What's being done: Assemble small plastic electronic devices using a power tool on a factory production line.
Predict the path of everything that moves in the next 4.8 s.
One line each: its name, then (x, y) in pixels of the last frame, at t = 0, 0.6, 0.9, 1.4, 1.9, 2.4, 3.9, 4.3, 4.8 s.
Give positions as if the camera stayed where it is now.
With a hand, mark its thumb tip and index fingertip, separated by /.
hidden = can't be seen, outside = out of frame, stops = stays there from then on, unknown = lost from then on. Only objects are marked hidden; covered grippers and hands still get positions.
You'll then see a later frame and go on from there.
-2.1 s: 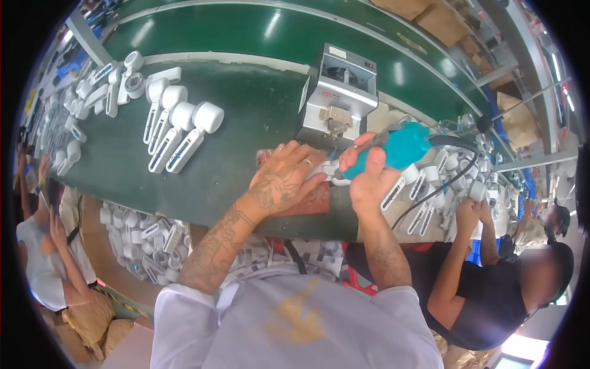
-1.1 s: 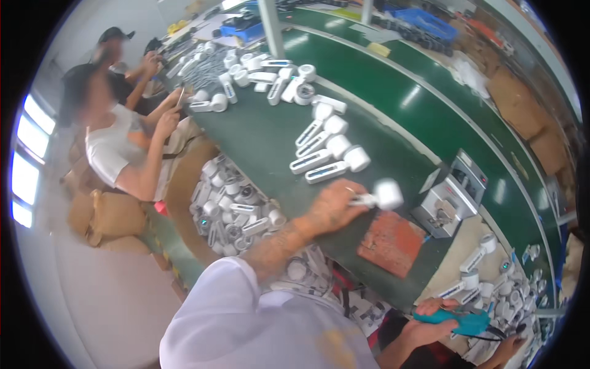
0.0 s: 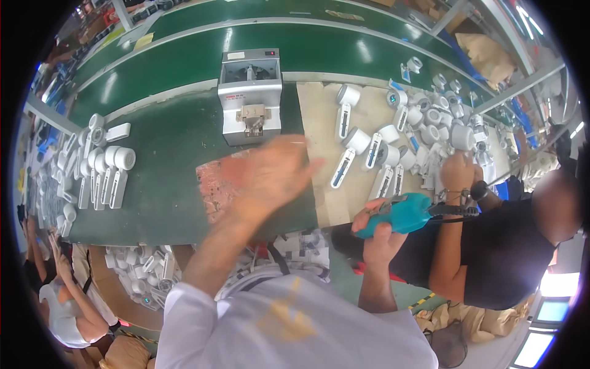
teal electric screwdriver: (398, 215) (358, 188) (291, 84) (266, 89) (267, 104) (272, 96) (303, 138) (371, 203) (368, 213)
white handheld fan: (348, 156) (275, 176) (251, 174) (247, 169) (248, 169) (251, 168) (264, 180) (134, 179) (134, 179)
white handheld fan: hidden (299, 112) (299, 112) (299, 112) (299, 112) (299, 112) (299, 112) (299, 112) (315, 138)
left hand: (317, 161)/(302, 144) (270, 183)/(267, 170) (256, 179)/(254, 160) (254, 177)/(248, 154) (255, 178)/(247, 156) (254, 178)/(248, 156) (244, 195)/(243, 177) (285, 159)/(272, 145) (309, 150)/(308, 138)
right hand: (381, 231)/(376, 205) (352, 199)/(329, 178) (270, 82)/(261, 84) (244, 91)/(245, 99) (248, 107)/(249, 110) (252, 96)/(250, 102) (283, 148)/(268, 146) (359, 220)/(338, 195) (352, 227)/(345, 206)

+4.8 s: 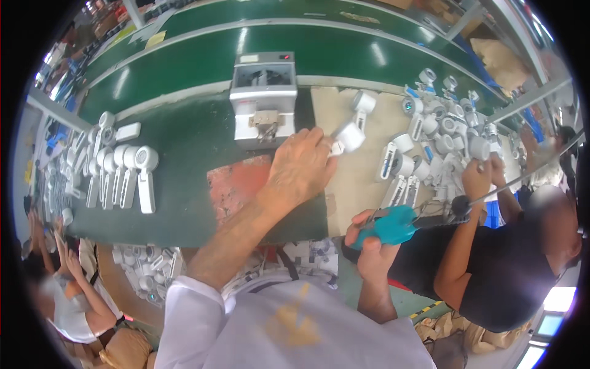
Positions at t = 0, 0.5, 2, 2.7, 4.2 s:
teal electric screwdriver: (385, 227) (321, 96) (304, 91) (314, 120) (395, 213)
white handheld fan: (337, 148) (276, 170) (274, 170) (280, 167) (155, 136)
left hand: (330, 158)/(329, 145) (269, 175)/(269, 158) (273, 178)/(268, 159) (269, 174)/(268, 158) (372, 124)/(357, 111)
right hand: (369, 241)/(363, 218) (300, 100)/(290, 91) (282, 87)/(277, 89) (288, 121)/(283, 121) (372, 218)/(371, 199)

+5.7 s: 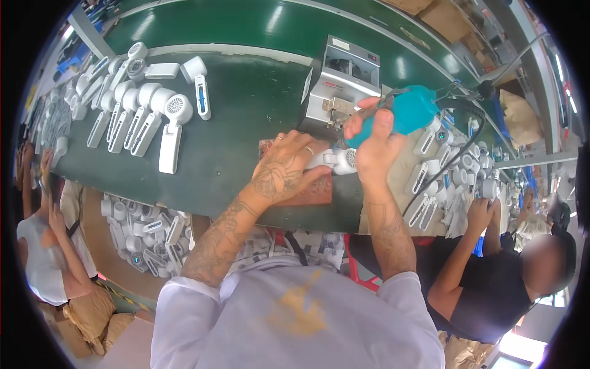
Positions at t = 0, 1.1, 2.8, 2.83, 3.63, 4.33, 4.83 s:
teal electric screwdriver: (396, 114) (387, 91) (422, 226) (425, 228) (424, 217) (390, 92) (389, 92)
white handheld fan: (424, 143) (424, 143) (424, 143) (424, 143) (381, 165) (327, 158) (328, 157)
left hand: (326, 171)/(326, 147) (320, 163)/(326, 145) (158, 89)/(146, 76) (208, 90)/(197, 73) (358, 175)/(360, 160) (328, 167)/(326, 146) (327, 168)/(327, 146)
right hand: (382, 108)/(365, 105) (371, 84)/(359, 85) (417, 238)/(393, 209) (418, 238)/(395, 210) (420, 223)/(400, 200) (373, 86)/(357, 88) (373, 83)/(358, 85)

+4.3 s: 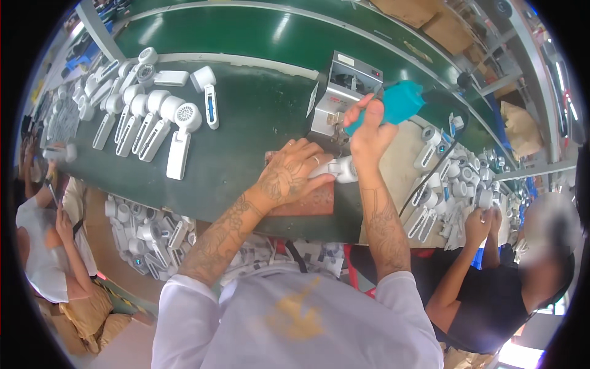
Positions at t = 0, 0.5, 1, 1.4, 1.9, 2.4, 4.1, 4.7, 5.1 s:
teal electric screwdriver: (389, 106) (388, 106) (393, 128) (387, 129) (390, 106) (404, 146) (413, 241) (438, 198) (387, 105)
white handheld fan: hidden hidden hidden hidden (399, 148) hidden (402, 139) (336, 183) (329, 175)
left hand: (329, 178)/(328, 157) (329, 179)/(329, 158) (329, 177)/(327, 157) (330, 178)/(327, 160) (326, 175)/(328, 158) (326, 175)/(328, 158) (409, 161)/(396, 141) (327, 188)/(326, 175) (329, 183)/(331, 160)
right hand: (373, 101)/(358, 103) (373, 98)/(359, 100) (380, 121)/(363, 119) (375, 125)/(359, 128) (375, 98)/(362, 98) (396, 140)/(373, 132) (406, 250)/(391, 224) (432, 201)/(403, 174) (372, 100)/(360, 99)

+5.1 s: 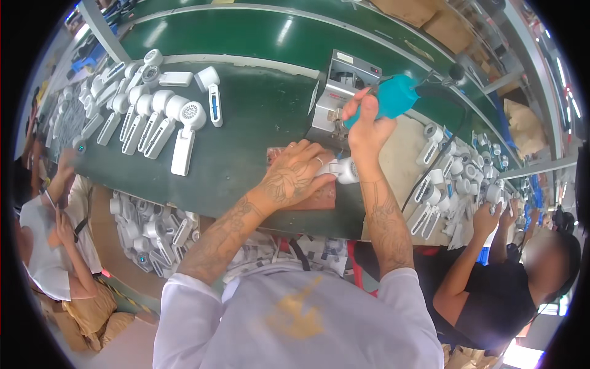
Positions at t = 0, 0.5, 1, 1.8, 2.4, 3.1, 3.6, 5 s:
teal electric screwdriver: (385, 100) (391, 122) (383, 126) (382, 97) (389, 148) (425, 196) (417, 230) (390, 102)
white handheld fan: (330, 171) (331, 170) (329, 169) (329, 169) (333, 169) (298, 165) hidden hidden
white handheld fan: hidden hidden hidden (399, 147) (399, 147) (399, 147) (399, 147) (330, 171)
left hand: (330, 178)/(332, 156) (328, 178)/(330, 155) (329, 178)/(329, 155) (323, 172)/(329, 155) (328, 176)/(329, 159) (296, 180)/(296, 163) (142, 80)/(136, 74) (328, 177)/(330, 159)
right hand: (370, 95)/(359, 95) (377, 117)/(360, 118) (369, 123)/(355, 129) (369, 93)/(355, 99) (378, 146)/(360, 142) (440, 203)/(404, 178) (415, 238)/(389, 216) (373, 96)/(361, 94)

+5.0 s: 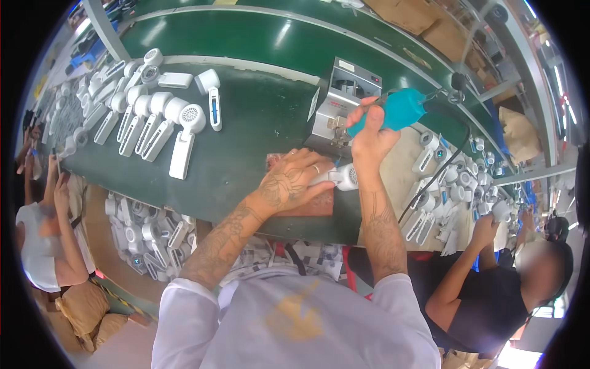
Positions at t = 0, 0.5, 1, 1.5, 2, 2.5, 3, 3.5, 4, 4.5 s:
teal electric screwdriver: (392, 112) (395, 132) (385, 139) (389, 127) (384, 114) (397, 155) (404, 162) (401, 165) (405, 168) (401, 158)
left hand: (328, 182)/(330, 165) (328, 182)/(331, 162) (328, 183)/(329, 164) (329, 183)/(329, 165) (321, 179)/(327, 163) (328, 182)/(329, 166) (330, 185)/(332, 172) (325, 187)/(326, 178) (323, 183)/(323, 176) (323, 179)/(330, 164)
right hand: (376, 106)/(364, 102) (379, 123)/(366, 123) (370, 136)/(359, 135) (372, 119)/(362, 121) (371, 107)/(359, 110) (386, 152)/(367, 145) (399, 158)/(373, 145) (396, 168)/(368, 146) (401, 172)/(374, 148) (391, 156)/(372, 145)

